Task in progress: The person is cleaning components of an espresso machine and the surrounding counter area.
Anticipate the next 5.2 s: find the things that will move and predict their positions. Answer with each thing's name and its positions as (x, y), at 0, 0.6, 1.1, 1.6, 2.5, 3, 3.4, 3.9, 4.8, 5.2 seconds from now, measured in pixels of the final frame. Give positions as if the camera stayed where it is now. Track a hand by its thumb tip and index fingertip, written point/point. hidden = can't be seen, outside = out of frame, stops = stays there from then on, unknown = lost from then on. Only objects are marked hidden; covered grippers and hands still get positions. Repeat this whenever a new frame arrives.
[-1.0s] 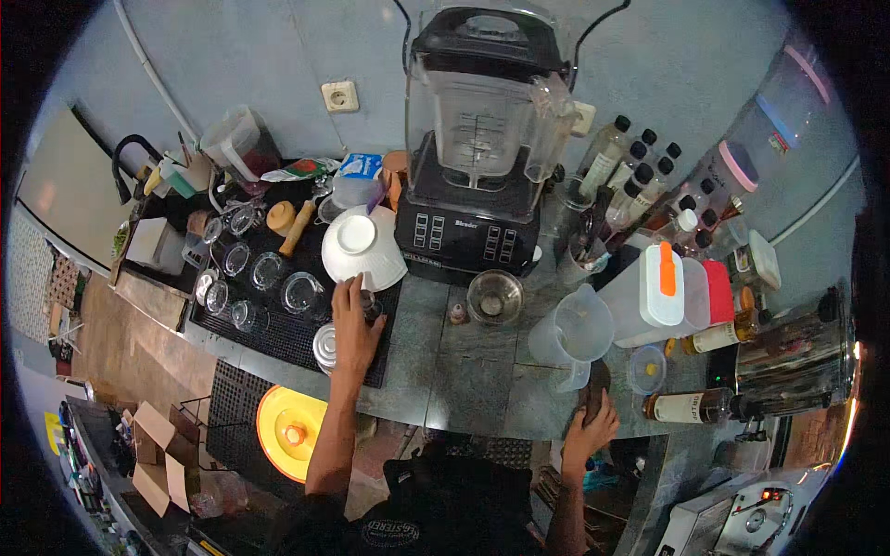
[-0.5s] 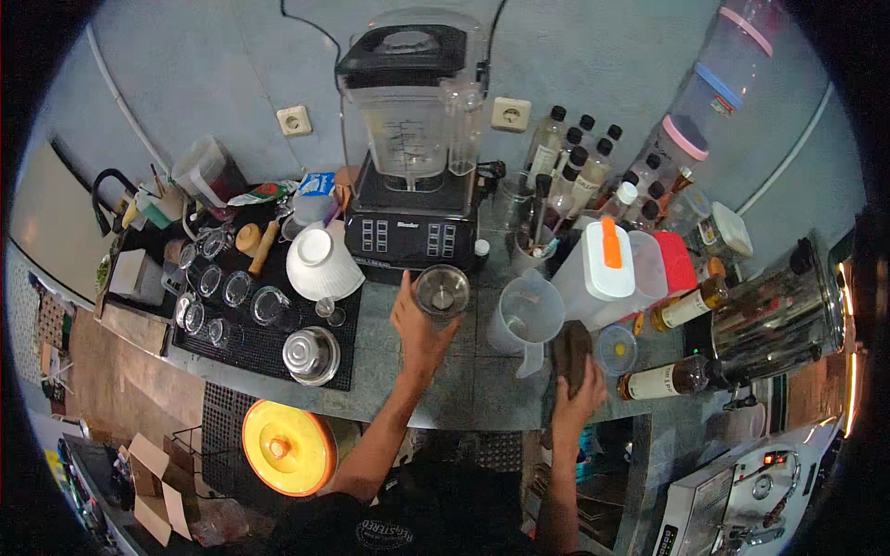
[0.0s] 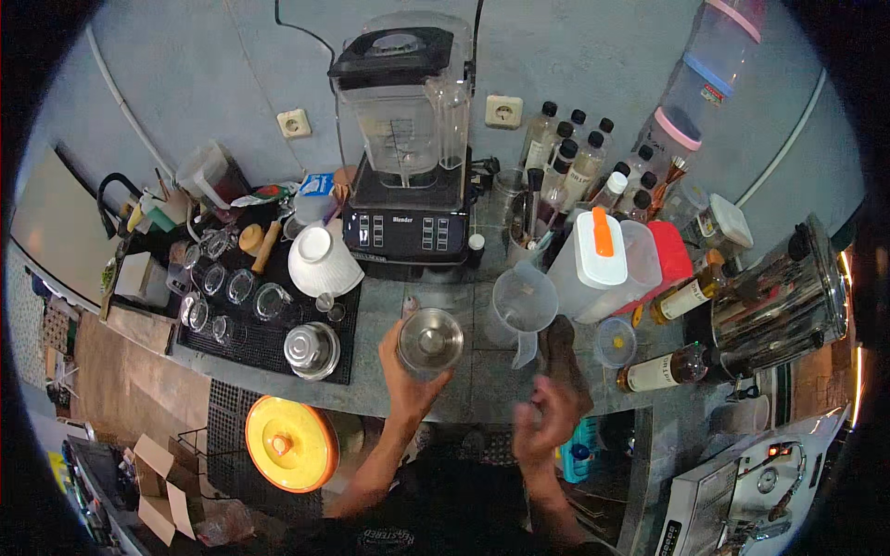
steel cocktail shaker cup: (430, 345) (411, 385) (416, 392) (368, 394) (327, 459) (246, 515) (185, 499) (149, 449) (108, 311) (146, 283)
steel shaker strainer top: (430, 341) (449, 360) (412, 391) (367, 390) (326, 457) (245, 514) (183, 498) (148, 446) (109, 309) (147, 280)
small steel jigger: (330, 306) (330, 306) (330, 306) (330, 306) (379, 392) (267, 472) (198, 456) (172, 422) (145, 322) (147, 312)
left hand: (450, 365)/(403, 324) (438, 404)/(373, 368) (437, 411)/(372, 377) (395, 413)/(323, 382) (358, 471)/(285, 452) (271, 524)/(214, 506) (206, 511)/(166, 492) (166, 458)/(135, 440) (115, 324)/(106, 300) (151, 296)/(144, 267)
right hand: (509, 411)/(544, 376) (430, 400)/(472, 307) (400, 427)/(423, 342) (363, 331)/(368, 303) (378, 399)/(386, 378) (273, 477)/(278, 459) (210, 462)/(212, 446) (183, 427)/(185, 412) (156, 329)/(159, 319) (159, 319)/(163, 311)

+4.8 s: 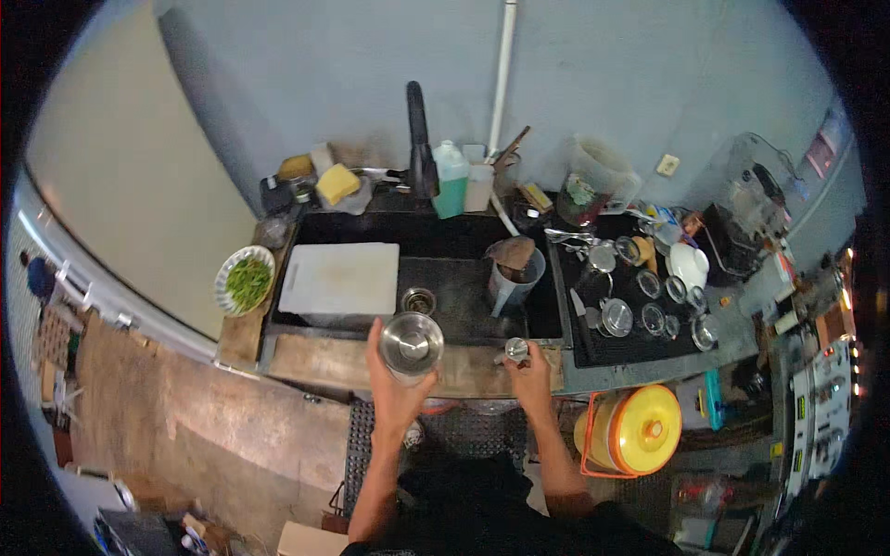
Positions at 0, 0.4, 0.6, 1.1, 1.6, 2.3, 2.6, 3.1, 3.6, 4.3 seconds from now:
steel cocktail shaker cup: (412, 346) (444, 289) (467, 299) (475, 311) (467, 308) (471, 309) (475, 311) (478, 302) (478, 302) hidden
steel shaker strainer top: (412, 342) (445, 286) (467, 297) (476, 309) (474, 308) (472, 306) (476, 308) (479, 299) (479, 299) hidden
small steel jigger: (513, 352) (517, 335) (518, 323) (506, 300) (473, 296) (475, 302) (479, 304) (492, 288) hidden hidden
left hand: (437, 371)/(379, 322) (455, 312)/(427, 265) (472, 321)/(456, 279) (474, 330)/(469, 294) (470, 335)/(467, 293) (473, 332)/(467, 291) (469, 332)/(463, 293) (477, 304)/(484, 300) (601, 461)/(601, 479) (703, 491)/(700, 480)
right hand: (506, 361)/(515, 345) (508, 345)/(522, 332) (511, 340)/(525, 325) (498, 316)/(510, 300) (473, 315)/(481, 298) (479, 322)/(489, 300) (479, 326)/(486, 304) (505, 343)/(517, 325) (626, 491)/(619, 489) (715, 498)/(720, 490)

